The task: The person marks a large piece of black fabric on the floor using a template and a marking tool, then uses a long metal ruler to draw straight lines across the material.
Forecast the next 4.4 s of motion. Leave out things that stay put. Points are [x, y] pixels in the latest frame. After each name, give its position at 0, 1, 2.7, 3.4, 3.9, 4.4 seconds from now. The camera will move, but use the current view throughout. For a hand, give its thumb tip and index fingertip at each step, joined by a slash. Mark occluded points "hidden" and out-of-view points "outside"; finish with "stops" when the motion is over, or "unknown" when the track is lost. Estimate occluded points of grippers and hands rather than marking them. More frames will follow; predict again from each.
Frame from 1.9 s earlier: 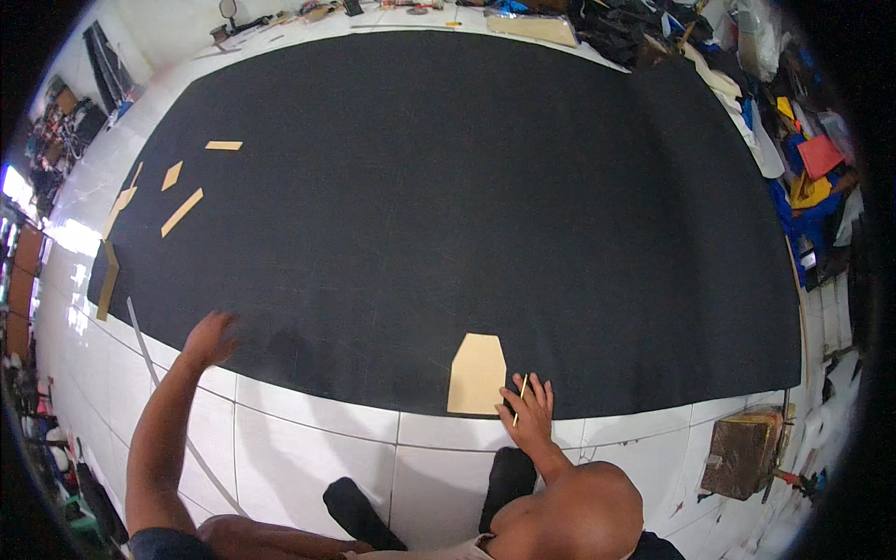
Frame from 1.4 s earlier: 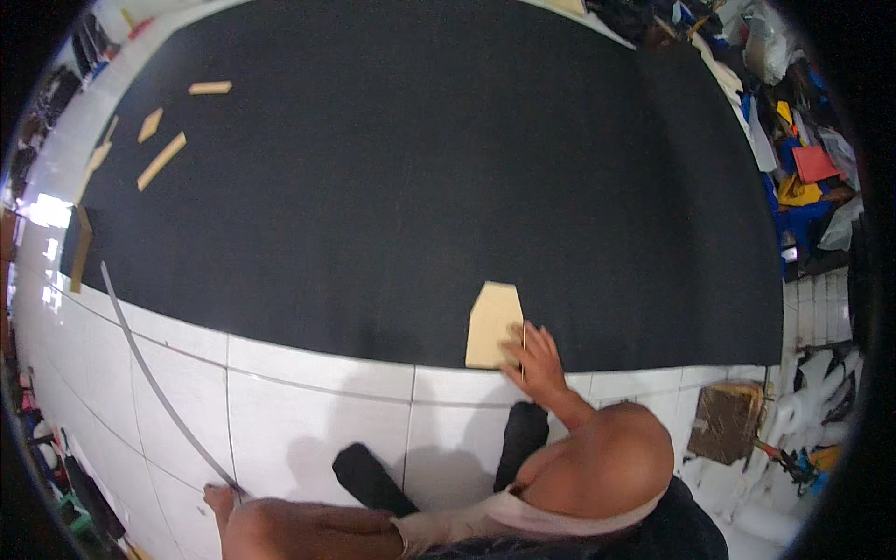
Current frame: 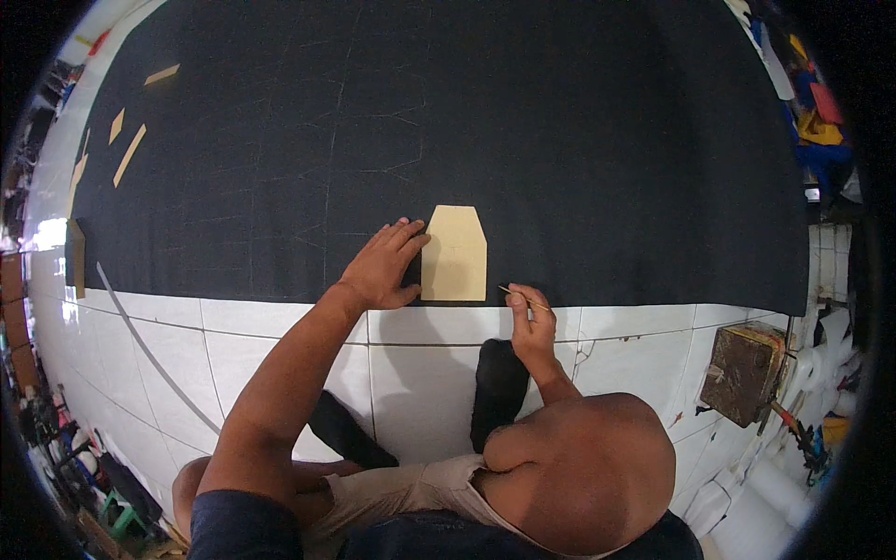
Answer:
tan six-sided cardboard template: [454, 255] [454, 255] [479, 47] [475, 37] [462, 8] [454, 1]
thin yellow marking stick: [510, 291] [491, 302] [506, 67] [501, 58] [488, 23] [481, 16]
left hand: [417, 288]/[425, 235] [422, 295]/[425, 236] [429, 130]/[409, 109] [427, 137]/[409, 116] unknown
right hand: [513, 296]/[511, 287] [496, 311]/[496, 301] [497, 72]/[496, 63] [492, 59]/[492, 51] [481, 27]/[479, 21] [474, 20]/[471, 14]

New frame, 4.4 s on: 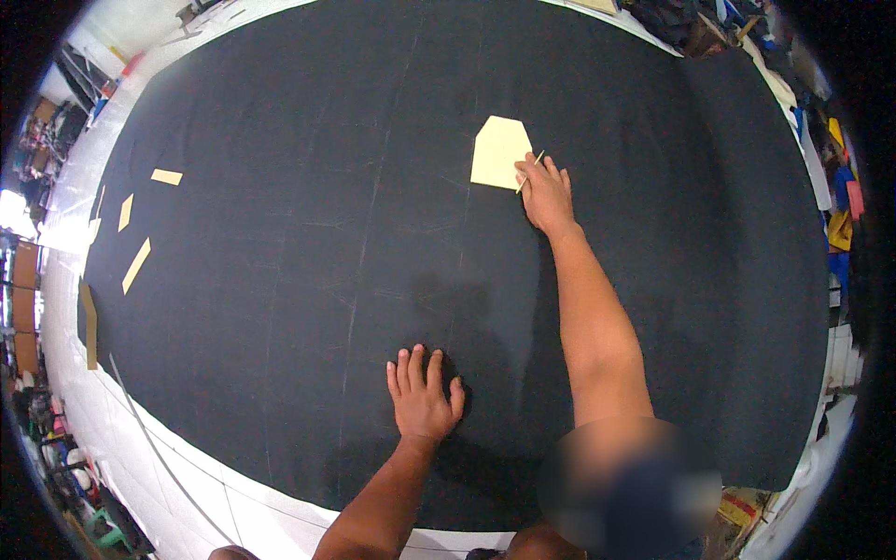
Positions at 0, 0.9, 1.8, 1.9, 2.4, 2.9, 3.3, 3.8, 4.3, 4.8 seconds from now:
thin yellow marking stick: [531, 171] [532, 172] [559, 172] [554, 171] [549, 170] [546, 167] [525, 183] [525, 182] [557, 170] [548, 170]
right hand: [522, 178]/[519, 166] [524, 180]/[519, 166] [551, 170]/[552, 167] [546, 171]/[546, 171] [540, 172]/[543, 174] [540, 171]/[542, 167] [519, 185]/[522, 171] [519, 184]/[522, 170] [547, 167]/[549, 158] [543, 166]/[547, 167]

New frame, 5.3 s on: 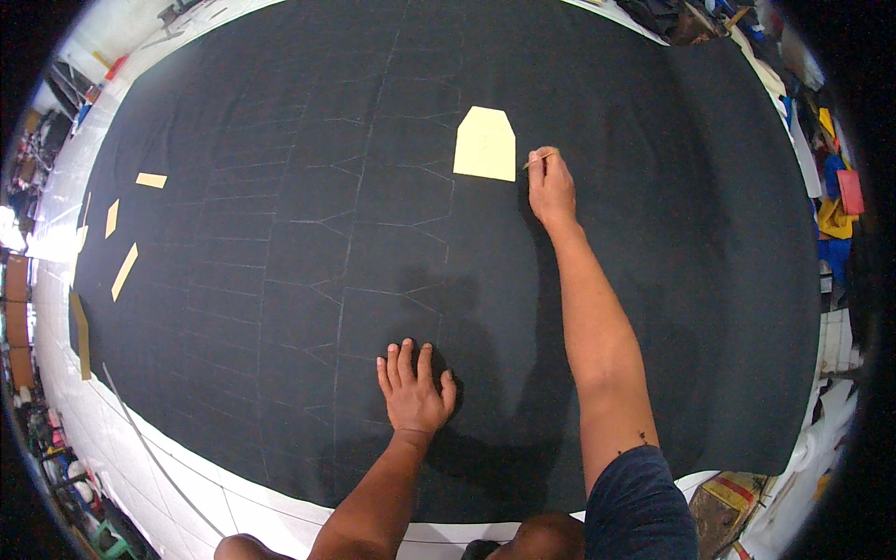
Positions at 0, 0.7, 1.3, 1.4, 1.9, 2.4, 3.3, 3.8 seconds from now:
tan six-sided cardboard template: [484, 144] [673, 328] [669, 369] stops
thin yellow marking stick: [539, 160] hidden hidden hidden [626, 466] [563, 467] [657, 556] hidden
long metal ruler: [151, 456] [151, 456] [181, 484] [181, 478] [167, 474] [210, 356] [498, 334] [498, 334]
left hand: [446, 372]/[425, 346] [450, 360]/[430, 332] [232, 524]/[214, 515] [250, 534]/[234, 523] [224, 527]/[218, 522] [246, 451]/[238, 449] [478, 547]/[466, 541] outside
right hand: [530, 156]/[532, 156] [657, 347]/[663, 340] [616, 423]/[626, 402] [623, 421]/[635, 399] [602, 474]/[611, 456] [551, 472]/[554, 457] [651, 557]/[651, 546] [796, 333]/[793, 336]

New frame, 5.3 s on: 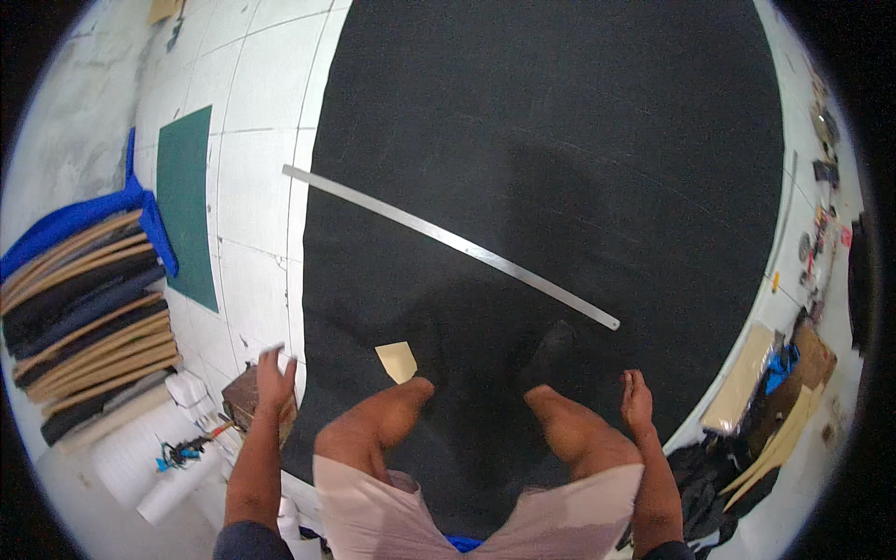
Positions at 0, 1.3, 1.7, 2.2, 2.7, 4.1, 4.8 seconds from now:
long metal ruler: [459, 244] [463, 218] [462, 222] [461, 222] [456, 223] [482, 232] [466, 225]
left hand: [293, 361]/[280, 346] [366, 203]/[338, 193] [371, 214]/[340, 204] [363, 208]/[330, 200] [360, 210]/[328, 200] [348, 208]/[316, 198] [358, 210]/[320, 197]
right hand: [628, 374]/[626, 374] [627, 306]/[635, 291] [636, 307]/[645, 295] [635, 310]/[645, 296] [634, 310]/[644, 296] [621, 301]/[635, 288] [623, 307]/[635, 294]

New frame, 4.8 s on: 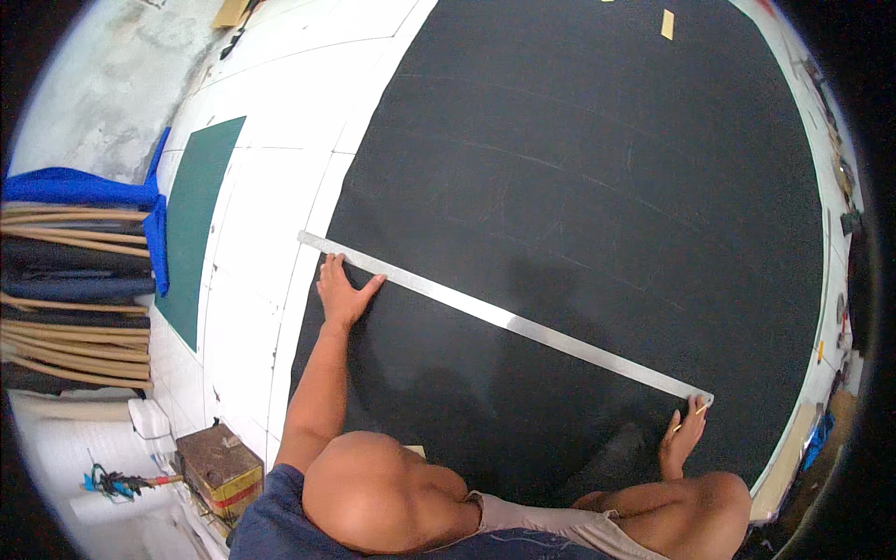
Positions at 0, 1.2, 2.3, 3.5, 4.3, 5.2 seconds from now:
thin yellow marking stick: [690, 416] [706, 446] [705, 443] [689, 448] [685, 444] [695, 447]
long metal ruler: [504, 319] [525, 331] [511, 335] [531, 356] [543, 357] [513, 346]
left hand: [381, 278]/[338, 254] [365, 275]/[329, 255] [398, 296]/[351, 268] [366, 287]/[328, 261] [357, 279]/[322, 256] [370, 291]/[323, 262]
right hand: [679, 414]/[693, 397] [685, 445]/[701, 429] [689, 447]/[706, 427] [672, 451]/[692, 433] stops

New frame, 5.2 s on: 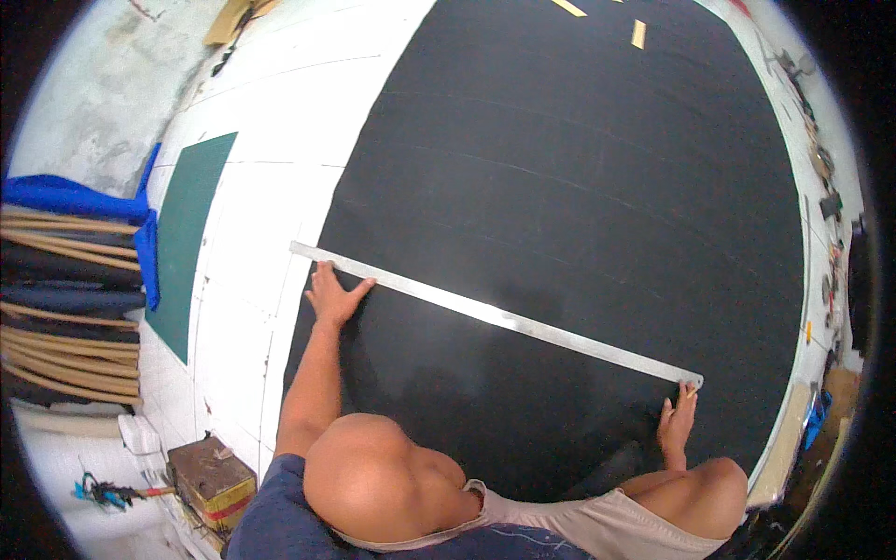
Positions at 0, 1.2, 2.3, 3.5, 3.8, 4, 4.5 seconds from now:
long metal ruler: [501, 318] [504, 319] [533, 331] [533, 331] [502, 320] [498, 319] [493, 316]
left hand: [369, 284]/[324, 263] [375, 286]/[327, 263] [359, 283]/[321, 262] [351, 285]/[317, 266] [371, 286]/[325, 264] stops

